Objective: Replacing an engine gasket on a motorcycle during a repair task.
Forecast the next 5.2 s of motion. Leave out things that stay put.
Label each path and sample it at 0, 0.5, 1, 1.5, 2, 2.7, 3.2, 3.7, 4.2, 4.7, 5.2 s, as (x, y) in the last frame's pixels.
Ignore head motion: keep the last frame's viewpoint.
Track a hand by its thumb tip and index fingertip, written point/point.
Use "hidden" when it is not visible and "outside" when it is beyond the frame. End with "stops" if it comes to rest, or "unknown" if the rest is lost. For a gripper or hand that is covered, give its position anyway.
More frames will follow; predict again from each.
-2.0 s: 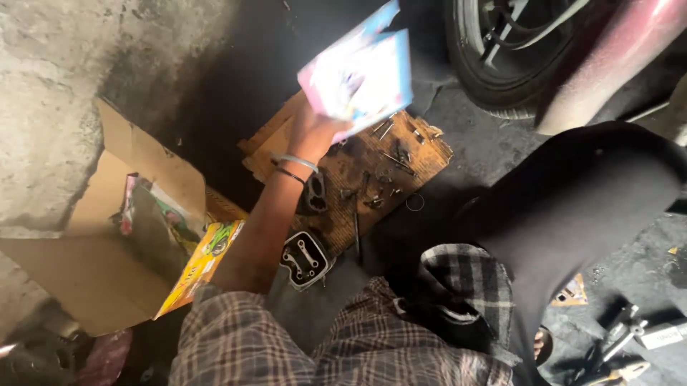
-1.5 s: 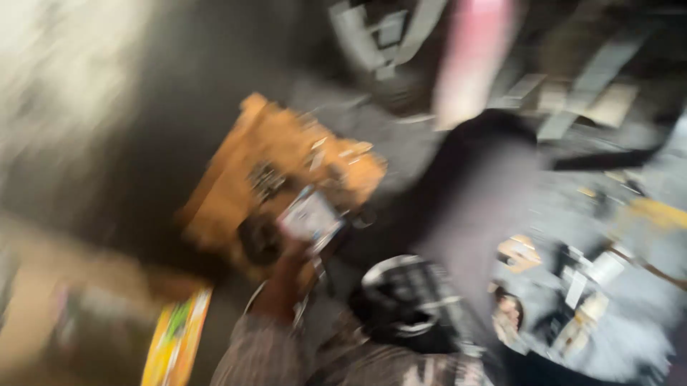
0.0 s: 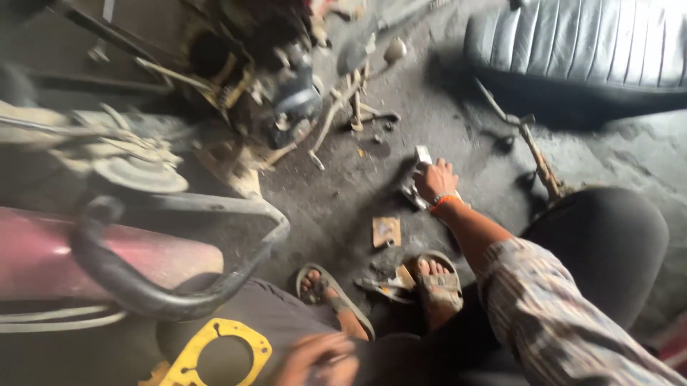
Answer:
small white sealant carton: (423, 159) (406, 171) (382, 188) (369, 186) (369, 188) (370, 182) (364, 172) (391, 165) (422, 211) (448, 248) (448, 248)
left hand: (325, 349)/(339, 340) (389, 225)/(386, 191) (358, 201)/(353, 187) (354, 185)/(348, 183) (342, 187)/(342, 179) (343, 187)/(342, 184) (329, 173)/(335, 167) (310, 162)/(342, 165) (348, 164)/(349, 160) (363, 173)/(356, 159) (367, 172)/(362, 156)
right hand: (412, 177)/(419, 171) (412, 220)/(403, 220) (393, 173)/(390, 173) (374, 183)/(369, 174) (371, 185)/(370, 179) (369, 182)/(371, 180) (373, 167)/(369, 166) (369, 168)/(373, 151) (423, 130)/(431, 119) (374, 139)/(383, 162) (381, 145)/(382, 154)

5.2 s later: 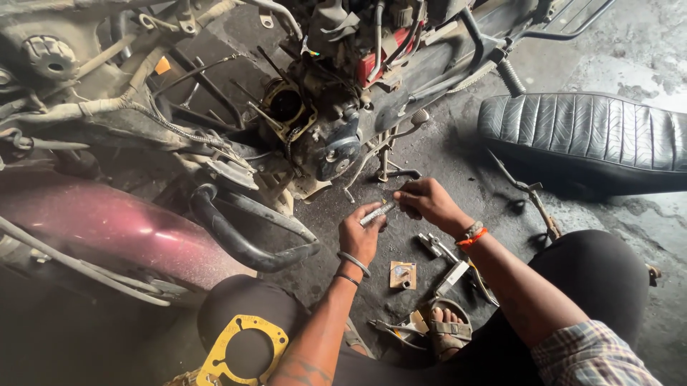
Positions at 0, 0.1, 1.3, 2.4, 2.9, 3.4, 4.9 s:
silver sealant tube: (375, 214) (378, 212) (381, 205) (388, 206) (383, 201) stops
left hand: (383, 216)/(379, 204) (383, 216)/(381, 204) (383, 208)/(379, 195) (378, 201)/(393, 210) (384, 205)/(390, 202) (379, 200)/(389, 205) (376, 201)/(383, 206)
right hand: (397, 194)/(397, 202) (403, 198)/(397, 197) (398, 192)/(399, 190) (407, 185)/(407, 183) (415, 189)/(397, 176) (416, 192)/(394, 179) (418, 194)/(390, 180)

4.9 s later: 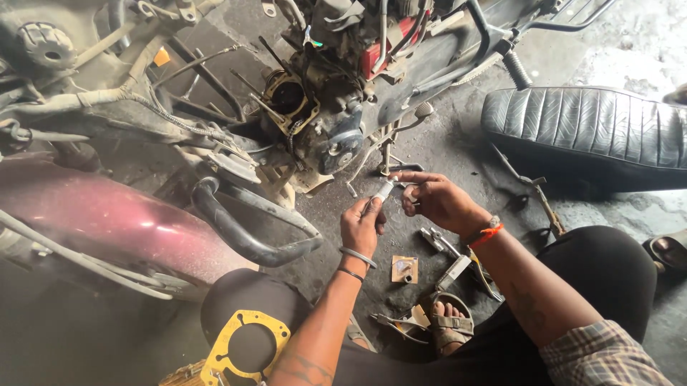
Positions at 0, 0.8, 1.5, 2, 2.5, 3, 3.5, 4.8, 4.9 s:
yellow engine gasket: (246, 346) (246, 346) (246, 346) (246, 346) (246, 346) (246, 346) (390, 316) (396, 222) (394, 205)
silver sealant tube: (381, 195) (389, 205) (397, 205) hidden hidden hidden hidden hidden hidden
left hand: (378, 198)/(385, 204) (389, 206)/(394, 206) (400, 206)/(402, 202) (176, 384)/(189, 366) outside (230, 350)/(195, 343) (361, 318)/(360, 310) (376, 221)/(374, 218) (374, 211)/(373, 202)
right hand: (421, 192)/(392, 177) (410, 197)/(404, 160) (412, 183)/(403, 169) (415, 153)/(415, 157) (388, 160)/(389, 166) (385, 201)/(380, 200) (381, 223)/(379, 229) (423, 192)/(422, 199) (421, 196)/(421, 200)

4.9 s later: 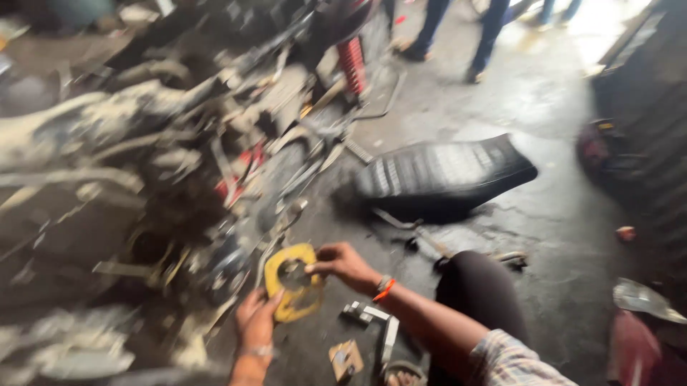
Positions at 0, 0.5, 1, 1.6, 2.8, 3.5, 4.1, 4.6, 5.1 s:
yellow engine gasket: (293, 282) (304, 262) (306, 258) (290, 259) (287, 244) (303, 249) (300, 250) (326, 295) (310, 276)
left hand: (281, 294)/(278, 286) (292, 276)/(289, 272) (300, 277)/(296, 272) (296, 280)/(293, 273) (292, 273)/(284, 265) (305, 276)/(299, 271) (297, 277)/(291, 267) (304, 287)/(310, 274) (293, 277)/(291, 270)
right hand: (312, 264)/(315, 266) (334, 231)/(330, 239) (324, 252)/(327, 254) (322, 246)/(325, 251) (333, 234)/(335, 241) (319, 248)/(317, 247) (339, 235)/(340, 247) (324, 268)/(324, 269) (328, 256)/(326, 248)

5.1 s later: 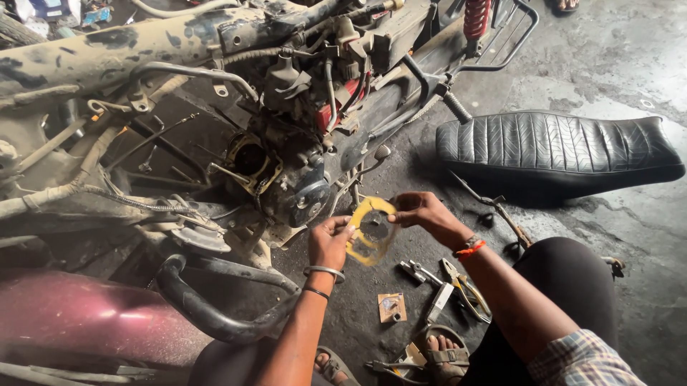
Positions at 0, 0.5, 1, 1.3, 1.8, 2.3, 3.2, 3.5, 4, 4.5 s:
yellow engine gasket: (370, 229) (375, 239) (358, 232) (364, 236) (362, 250) (357, 231) (372, 262) (368, 232) stops
left hand: (353, 226)/(352, 219) (364, 233)/(354, 217) (350, 229)/(343, 215) (359, 232)/(355, 217) (360, 236)/(357, 217) (354, 230)/(353, 215) (367, 235)/(367, 228) (347, 221)/(345, 214) (352, 215)/(352, 210) (354, 219)/(350, 211)
right hand: (393, 215)/(391, 208) (379, 215)/(381, 221) (375, 222)/(374, 221) (373, 219)/(373, 220) (372, 220)/(375, 223) (379, 213)/(375, 216) (374, 227)/(377, 236) (386, 205)/(384, 213) (376, 220)/(378, 225) (382, 212)/(382, 211)

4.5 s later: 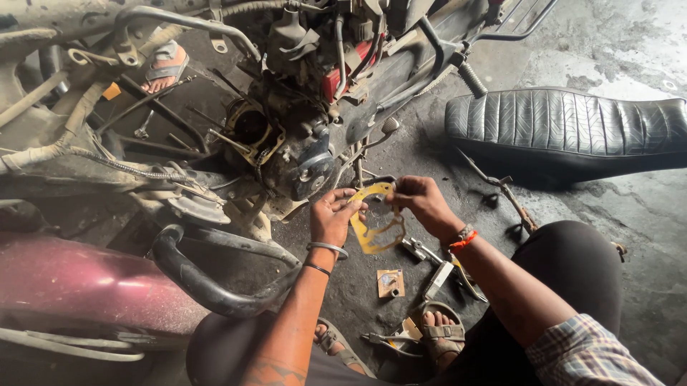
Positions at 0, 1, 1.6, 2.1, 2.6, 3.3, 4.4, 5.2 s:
yellow engine gasket: (377, 218) (374, 231) (376, 223) (377, 239) (380, 227) (375, 242) (378, 211) (375, 217)
left hand: (359, 201)/(356, 193) (365, 205)/(361, 193) (361, 201)/(357, 188) (372, 210)/(368, 197) (367, 209)/(365, 199) (371, 214)/(368, 208) (365, 208)/(356, 190) (369, 208)/(361, 193)
right hand: (389, 195)/(389, 195) (388, 198)/(377, 179) (390, 201)/(389, 199) (384, 209)/(385, 211) (390, 200)/(389, 206) (386, 219)/(382, 215) (390, 194)/(386, 199) (386, 200)/(381, 207)

